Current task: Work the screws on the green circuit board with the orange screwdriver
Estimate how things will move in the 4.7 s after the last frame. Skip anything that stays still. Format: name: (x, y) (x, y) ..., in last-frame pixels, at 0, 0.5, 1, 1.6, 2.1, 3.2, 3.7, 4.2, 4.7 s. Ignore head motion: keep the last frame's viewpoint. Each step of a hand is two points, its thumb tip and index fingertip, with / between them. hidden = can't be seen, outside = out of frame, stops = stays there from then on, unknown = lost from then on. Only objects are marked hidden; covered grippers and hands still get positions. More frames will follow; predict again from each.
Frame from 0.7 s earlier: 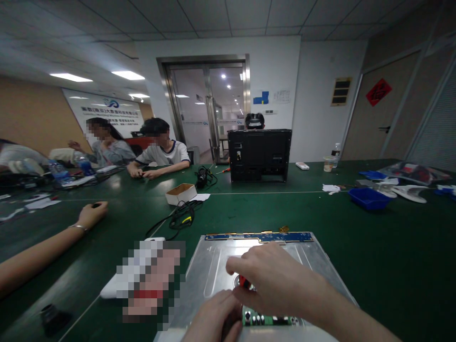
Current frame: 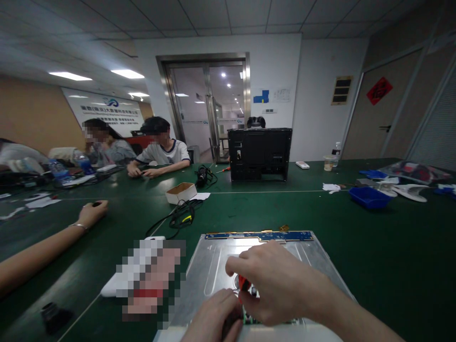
left hand: (237, 324)/(246, 319) (237, 324)/(246, 318) (235, 325)/(245, 322) (240, 322)/(247, 320) (240, 324)/(247, 319) (237, 325)/(246, 312) (238, 323)/(246, 321) (238, 323)/(248, 320) (237, 326)/(250, 305)
right hand: (241, 301)/(235, 284) (239, 303)/(235, 283) (235, 299)/(237, 281) (244, 288)/(238, 280) (242, 291)/(239, 281) (239, 296)/(236, 282) (248, 313)/(228, 286) (246, 303)/(230, 281) (242, 291)/(234, 280)

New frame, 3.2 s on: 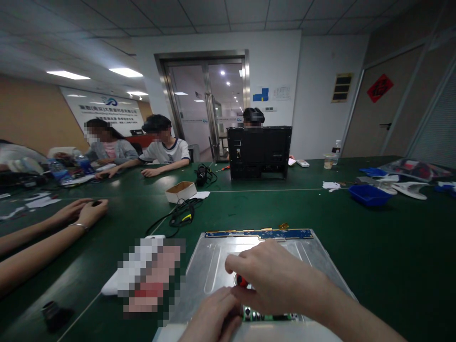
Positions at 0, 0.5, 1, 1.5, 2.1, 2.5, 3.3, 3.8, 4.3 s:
right hand: (239, 294)/(235, 280) (248, 310)/(228, 285) (246, 301)/(229, 279) (242, 289)/(234, 278) (245, 288)/(234, 275) (244, 289)/(236, 279) (244, 294)/(233, 283) (244, 291)/(236, 281) (240, 293)/(237, 281)

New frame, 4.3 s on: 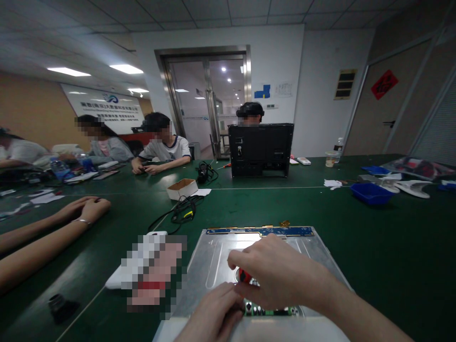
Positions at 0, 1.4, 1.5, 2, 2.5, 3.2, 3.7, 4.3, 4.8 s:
orange and black screwdriver: (244, 276) (244, 280) (244, 278) (242, 277) (243, 277) (243, 275) (249, 266) (260, 240) (300, 228)
left hand: (238, 314)/(248, 313) (237, 315)/(249, 313) (237, 315)/(247, 312) (237, 316)/(247, 312) (237, 315)/(246, 314) (236, 315)/(246, 315) (235, 316)/(244, 318) (237, 308)/(238, 309) (227, 260)/(232, 260)
right hand: (241, 289)/(238, 276) (243, 292)/(232, 277) (243, 290)/(232, 275) (240, 286)/(233, 274) (240, 287)/(233, 274) (241, 285)/(235, 274) (243, 279)/(238, 266) (262, 248)/(263, 241) (304, 230)/(299, 228)

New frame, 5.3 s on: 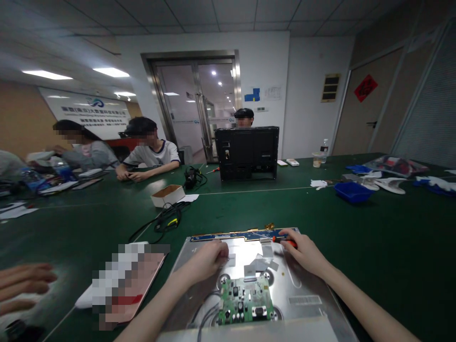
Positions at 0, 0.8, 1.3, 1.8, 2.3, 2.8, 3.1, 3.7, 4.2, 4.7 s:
orange and black screwdriver: (279, 239) (279, 239) (279, 239) (272, 223) (272, 237) (265, 242) stops
left hand: (222, 259)/(225, 262) (263, 276)/(265, 277) (263, 276)/(267, 280) (266, 280)/(269, 281) (265, 279)/(270, 279) (262, 278)/(269, 280) (263, 279)/(269, 280) stops
right hand: (282, 241)/(277, 235) (281, 240)/(277, 233) (282, 242)/(278, 235) (272, 227)/(272, 220) (274, 241)/(266, 234) (267, 249)/(258, 237) (267, 249)/(257, 236) (266, 250)/(258, 237) (267, 251)/(259, 237) (261, 248)/(266, 238)

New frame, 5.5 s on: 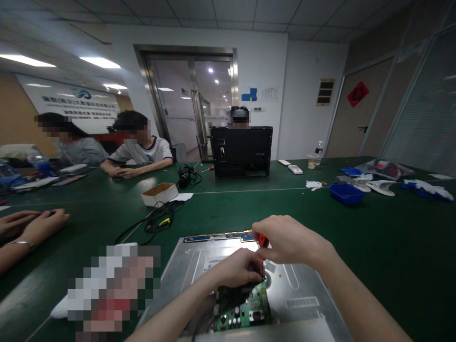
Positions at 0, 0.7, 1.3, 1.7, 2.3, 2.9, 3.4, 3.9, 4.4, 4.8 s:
right hand: (262, 253)/(260, 246) (254, 248)/(260, 247) (267, 251)/(257, 246) (263, 252)/(268, 248) (261, 246)/(266, 244) (259, 247)/(263, 238) (260, 245)/(261, 237) (265, 249)/(260, 241) (269, 251)/(259, 239) (261, 252)/(259, 238)

